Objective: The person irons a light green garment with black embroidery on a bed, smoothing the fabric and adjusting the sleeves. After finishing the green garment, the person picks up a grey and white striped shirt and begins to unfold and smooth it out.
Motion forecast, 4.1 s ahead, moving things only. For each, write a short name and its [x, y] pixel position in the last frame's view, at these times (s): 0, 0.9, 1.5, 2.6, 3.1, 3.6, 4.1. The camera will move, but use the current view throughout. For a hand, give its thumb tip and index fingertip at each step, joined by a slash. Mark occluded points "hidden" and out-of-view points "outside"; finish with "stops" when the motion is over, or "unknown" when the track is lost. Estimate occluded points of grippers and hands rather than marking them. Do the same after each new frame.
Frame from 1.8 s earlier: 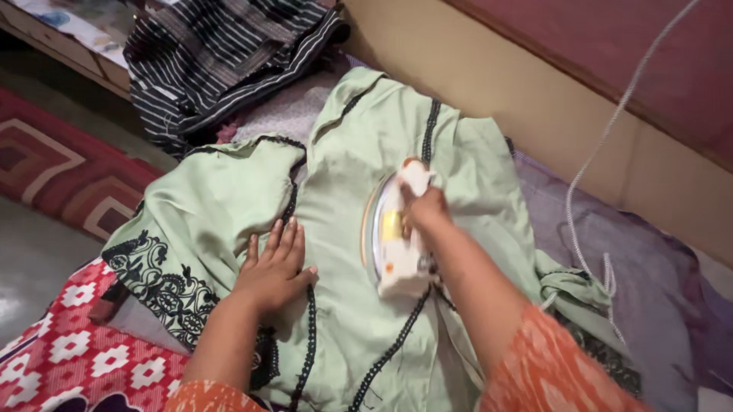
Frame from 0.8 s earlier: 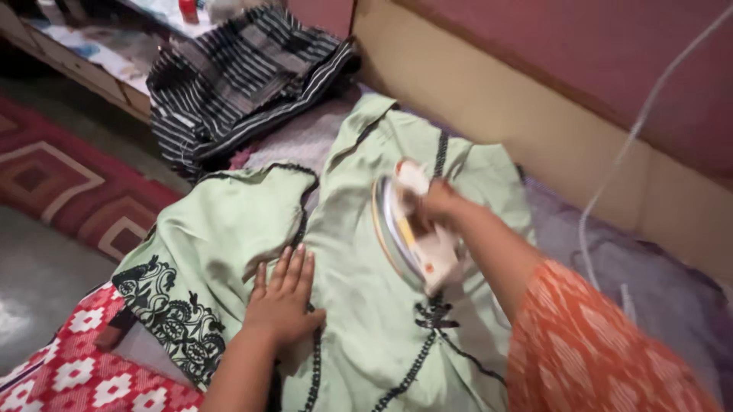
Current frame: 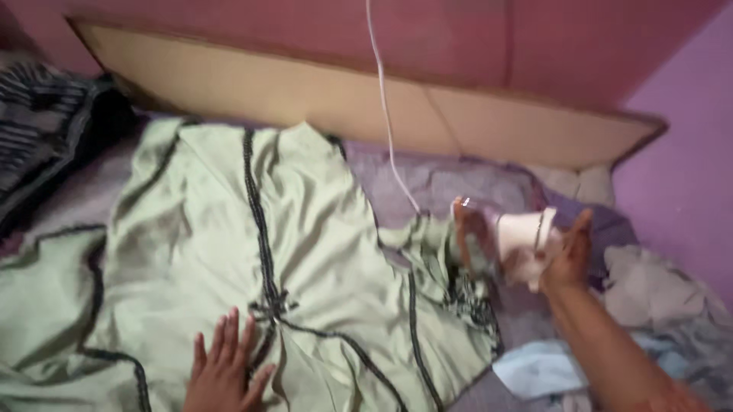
white electric iron: [510, 244] [561, 255] stops
light green garment with black embroidery: [258, 263] [258, 263] [258, 263] [300, 343] [311, 352] [309, 331] [316, 300]
left hand: [271, 367]/[250, 320] [269, 346]/[254, 302] [213, 327]/[184, 297] outside outside [285, 359]/[281, 319] [191, 261]/[139, 227]
right hand: [588, 223]/[547, 239] [611, 291]/[592, 275] [359, 291]/[362, 271] outside/[464, 401] [484, 363]/[505, 329] [353, 346]/[340, 325] [385, 231]/[408, 209]

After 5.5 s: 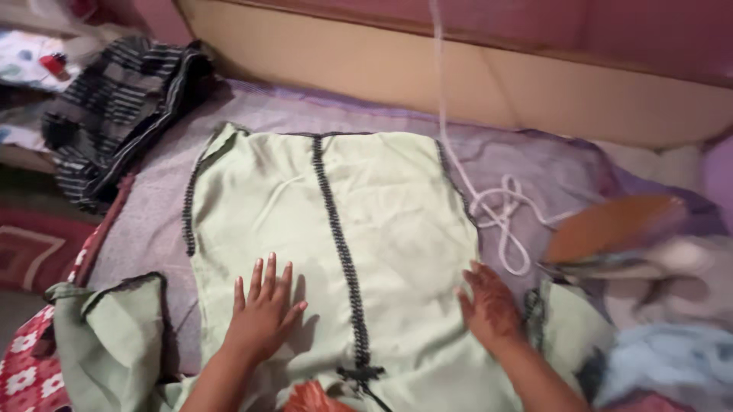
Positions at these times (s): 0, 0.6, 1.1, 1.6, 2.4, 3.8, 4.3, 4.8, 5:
white electric iron: [624, 238] [610, 251] [585, 249] [455, 261] [391, 245] [462, 246] [442, 261] [455, 188] [449, 180]
left hand: [302, 306]/[287, 266] [331, 374]/[334, 331] [333, 391]/[357, 334] [333, 364]/[345, 318] [352, 337]/[320, 281] [340, 323]/[325, 276] [338, 305]/[324, 257] [308, 256]/[289, 222] [310, 259]/[290, 224]
right hand: [458, 292]/[467, 270] [601, 283]/[649, 267] [609, 244]/[624, 240] [472, 238]/[463, 230] [371, 210]/[398, 212] [453, 207]/[486, 206] [424, 235]/[447, 221] [440, 158]/[475, 153] [429, 150]/[463, 138]

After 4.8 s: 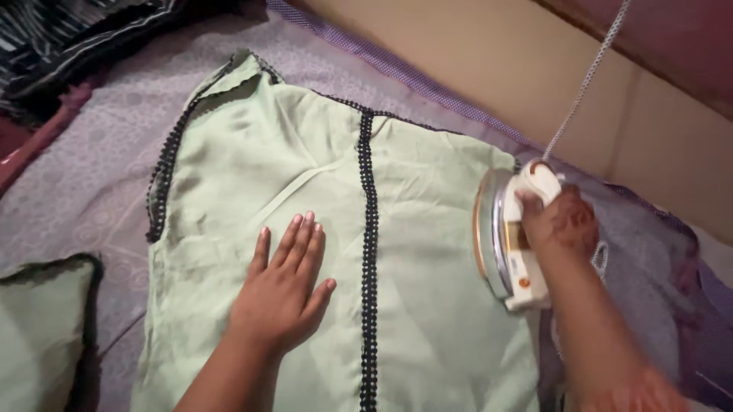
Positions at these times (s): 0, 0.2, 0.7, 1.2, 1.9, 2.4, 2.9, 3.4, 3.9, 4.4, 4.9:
white electric iron: [518, 235] [511, 221] [509, 272] [466, 211] [409, 192] [466, 335] [473, 348] [351, 268] [385, 303] [372, 237] [360, 295]
left hand: [328, 281]/[315, 227] [330, 286]/[315, 230] [336, 288]/[318, 226] [335, 291]/[319, 228] [341, 298]/[327, 234] [318, 344]/[311, 275] [258, 313]/[235, 266] [257, 300]/[245, 265] [305, 255]/[286, 219] [295, 278]/[276, 239] [286, 286]/[262, 260]
right hand: [518, 195]/[560, 202] [505, 180]/[547, 178] [499, 231]/[536, 219] [456, 171]/[489, 157] [400, 148]/[431, 143] [456, 292]/[495, 271] [457, 303]/[486, 330] [369, 197]/[354, 245] [413, 232]/[400, 254] [400, 156]/[389, 199] [378, 225]/[367, 272]

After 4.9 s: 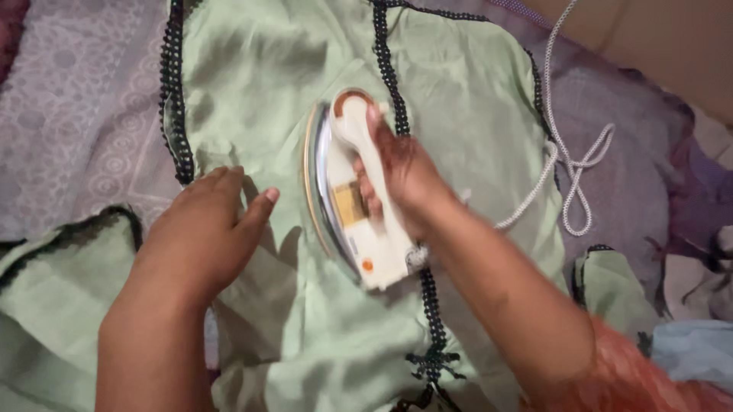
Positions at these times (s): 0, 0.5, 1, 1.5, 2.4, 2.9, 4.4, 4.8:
white electric iron: [357, 197] [342, 147] [340, 271] [300, 140] [266, 83] [322, 162] [346, 202] [348, 207]
left hand: [273, 193]/[236, 166] [259, 209]/[234, 175] [220, 180]/[204, 166] [185, 141]/[151, 134] [212, 143]/[155, 117] [219, 156]/[168, 127] [223, 193]/[174, 133] [226, 196]/[176, 137]
right hand: [376, 114]/[362, 172] [354, 49]/[344, 113] [347, 203]/[345, 262] [320, 34]/[300, 101] outside/[266, 41] [308, 101]/[327, 129] [333, 139]/[383, 93] [343, 144]/[368, 102]

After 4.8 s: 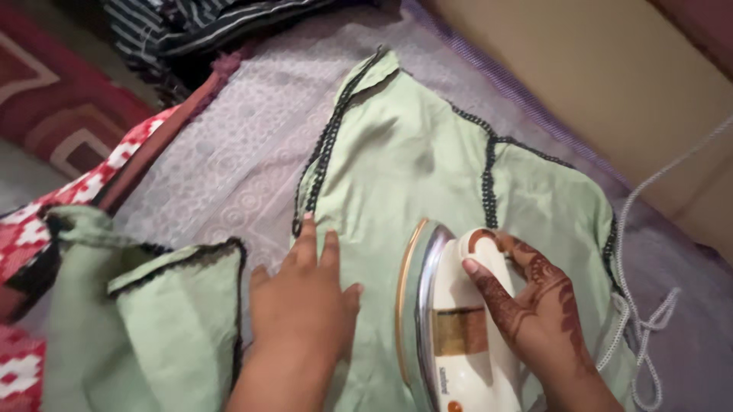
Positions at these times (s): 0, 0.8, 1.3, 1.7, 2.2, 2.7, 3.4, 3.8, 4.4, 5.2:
white electric iron: [458, 326] [458, 325] [459, 337] [450, 269] [445, 179] [474, 339] [482, 192] [489, 226] [468, 280] [433, 250]
left hand: [355, 290]/[326, 230] [356, 299]/[327, 230] [361, 295]/[330, 226] [358, 302]/[330, 228] [366, 302]/[329, 226] [345, 310]/[333, 228] [349, 300]/[332, 223] [352, 310]/[337, 230] [354, 299]/[333, 225] [367, 286]/[338, 237]
right hand: [468, 269]/[491, 235] [442, 239]/[426, 239] [443, 242]/[424, 226] [437, 168]/[419, 163] [423, 87]/[435, 95] [467, 263]/[482, 259] [467, 127]/[503, 121] [463, 169]/[495, 159] [430, 194]/[452, 188] [461, 151]/[455, 148]

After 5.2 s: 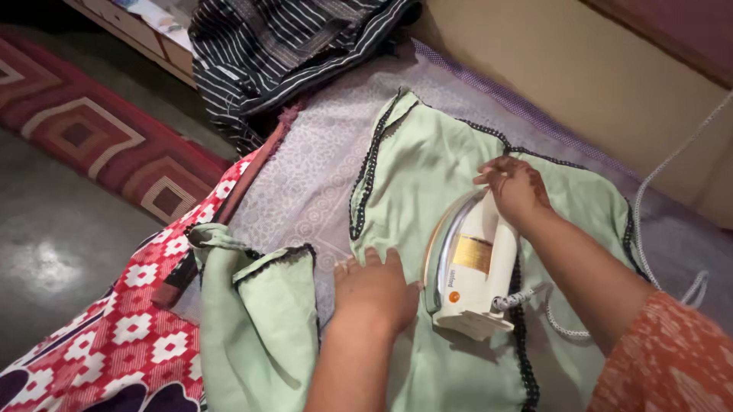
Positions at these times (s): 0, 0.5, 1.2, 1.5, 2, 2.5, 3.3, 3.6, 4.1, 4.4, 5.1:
white electric iron: [471, 257] [432, 271] [474, 268] [469, 268] [470, 280] [470, 296] [474, 302] [491, 305] outside outside outside
left hand: [417, 283]/[389, 246] [359, 282]/[332, 246] [406, 297]/[381, 259] [411, 296]/[387, 259] [407, 288]/[381, 258] [396, 303]/[388, 255] [399, 307]/[386, 260] [409, 326]/[383, 257] [434, 354]/[427, 300] [567, 345]/[557, 294] [554, 331]/[548, 289]
right hand: [488, 169]/[482, 167] [485, 201]/[492, 185] [466, 181]/[474, 185] [486, 180]/[496, 183] [483, 253]/[507, 211] [466, 258]/[502, 209] [474, 241]/[499, 205] [493, 240]/[498, 241] outside outside outside

